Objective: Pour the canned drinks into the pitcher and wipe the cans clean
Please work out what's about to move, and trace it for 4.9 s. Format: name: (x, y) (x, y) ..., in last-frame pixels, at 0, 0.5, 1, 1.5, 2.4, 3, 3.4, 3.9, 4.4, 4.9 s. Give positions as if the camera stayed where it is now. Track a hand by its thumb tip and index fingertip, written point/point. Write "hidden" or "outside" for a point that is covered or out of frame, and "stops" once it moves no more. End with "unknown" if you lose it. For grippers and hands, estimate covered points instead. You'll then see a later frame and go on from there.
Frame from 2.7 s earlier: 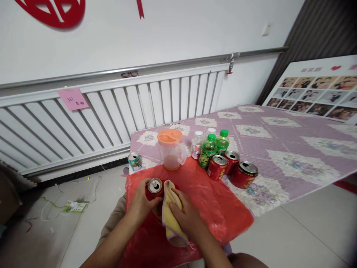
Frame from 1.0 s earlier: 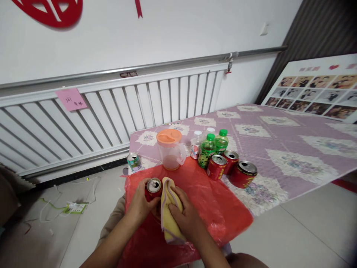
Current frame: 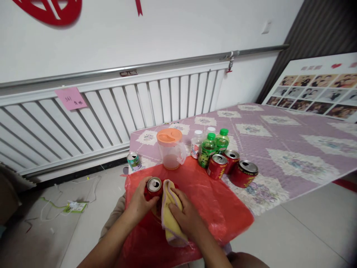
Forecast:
red drink can: (153, 189) (155, 189) (154, 189) (154, 189) (154, 190) (153, 190) (153, 191) (152, 182) (173, 182) (206, 186)
yellow cloth: (172, 213) (173, 212) (173, 209) (172, 208) (173, 209) (173, 209) (178, 207) (199, 203) (202, 216) (202, 216)
left hand: (156, 196)/(154, 179) (155, 198)/(155, 177) (158, 194)/(155, 177) (155, 196)/(155, 179) (157, 193)/(153, 175) (156, 196)/(155, 178) (156, 195)/(152, 178) (156, 184)/(148, 166) (175, 182)/(168, 163) (208, 190)/(200, 163)
right hand: (171, 203)/(170, 187) (172, 202)/(171, 187) (173, 203)/(172, 184) (172, 202)/(171, 184) (173, 201)/(172, 184) (173, 202)/(171, 185) (178, 197)/(176, 183) (197, 197)/(197, 184) (207, 193)/(206, 183) (209, 203)/(208, 179)

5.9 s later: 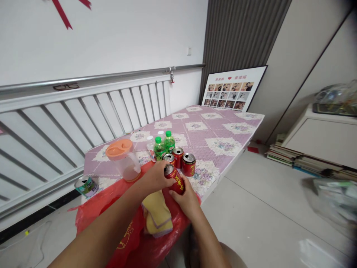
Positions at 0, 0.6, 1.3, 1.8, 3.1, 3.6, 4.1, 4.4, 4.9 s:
red drink can: (175, 179) (181, 176) (181, 175) (178, 170) stops
teal drink can: (86, 186) (86, 186) (86, 186) (86, 186) (86, 183) (89, 182) (78, 182) (78, 199) (107, 212)
left hand: (172, 179)/(171, 169) (181, 180)/(183, 166) (180, 177)/(183, 162) (173, 185)/(175, 168) (86, 188)/(79, 178) (91, 184)/(85, 176) (80, 184)/(75, 176) (78, 201)/(72, 190) (108, 221)/(102, 199)
right hand: (172, 190)/(178, 174) (187, 184)/(189, 175) (186, 185)/(187, 177) (184, 184)/(183, 180) (162, 186)/(166, 186) unknown

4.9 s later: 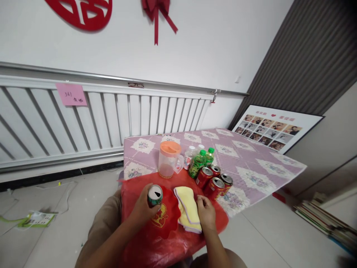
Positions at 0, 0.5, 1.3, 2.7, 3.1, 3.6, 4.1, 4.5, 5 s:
yellow cloth: (188, 208) (188, 208) (192, 203) (192, 218) stops
clear pitcher with orange lid: (168, 159) (168, 159) (168, 159) (170, 156) (182, 160) (190, 184) (190, 193) (187, 195) (184, 194)
left hand: (157, 205)/(152, 185) (158, 210)/(156, 189) stops
right hand: (199, 197)/(196, 197) (198, 196)/(196, 195) (197, 212)/(196, 196) (182, 149)/(182, 158) (197, 145)/(202, 157) (198, 159)/(207, 172) (187, 171)/(200, 179) (181, 174)/(194, 181) (175, 174)/(186, 182)

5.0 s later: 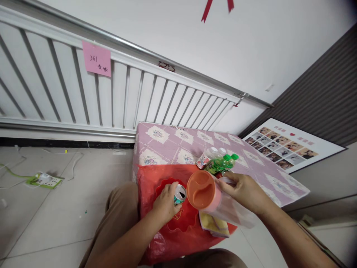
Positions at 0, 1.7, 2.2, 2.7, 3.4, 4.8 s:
clear pitcher with orange lid: (218, 200) (211, 197) stops
right hand: (216, 179)/(226, 190) (207, 178)/(220, 185) stops

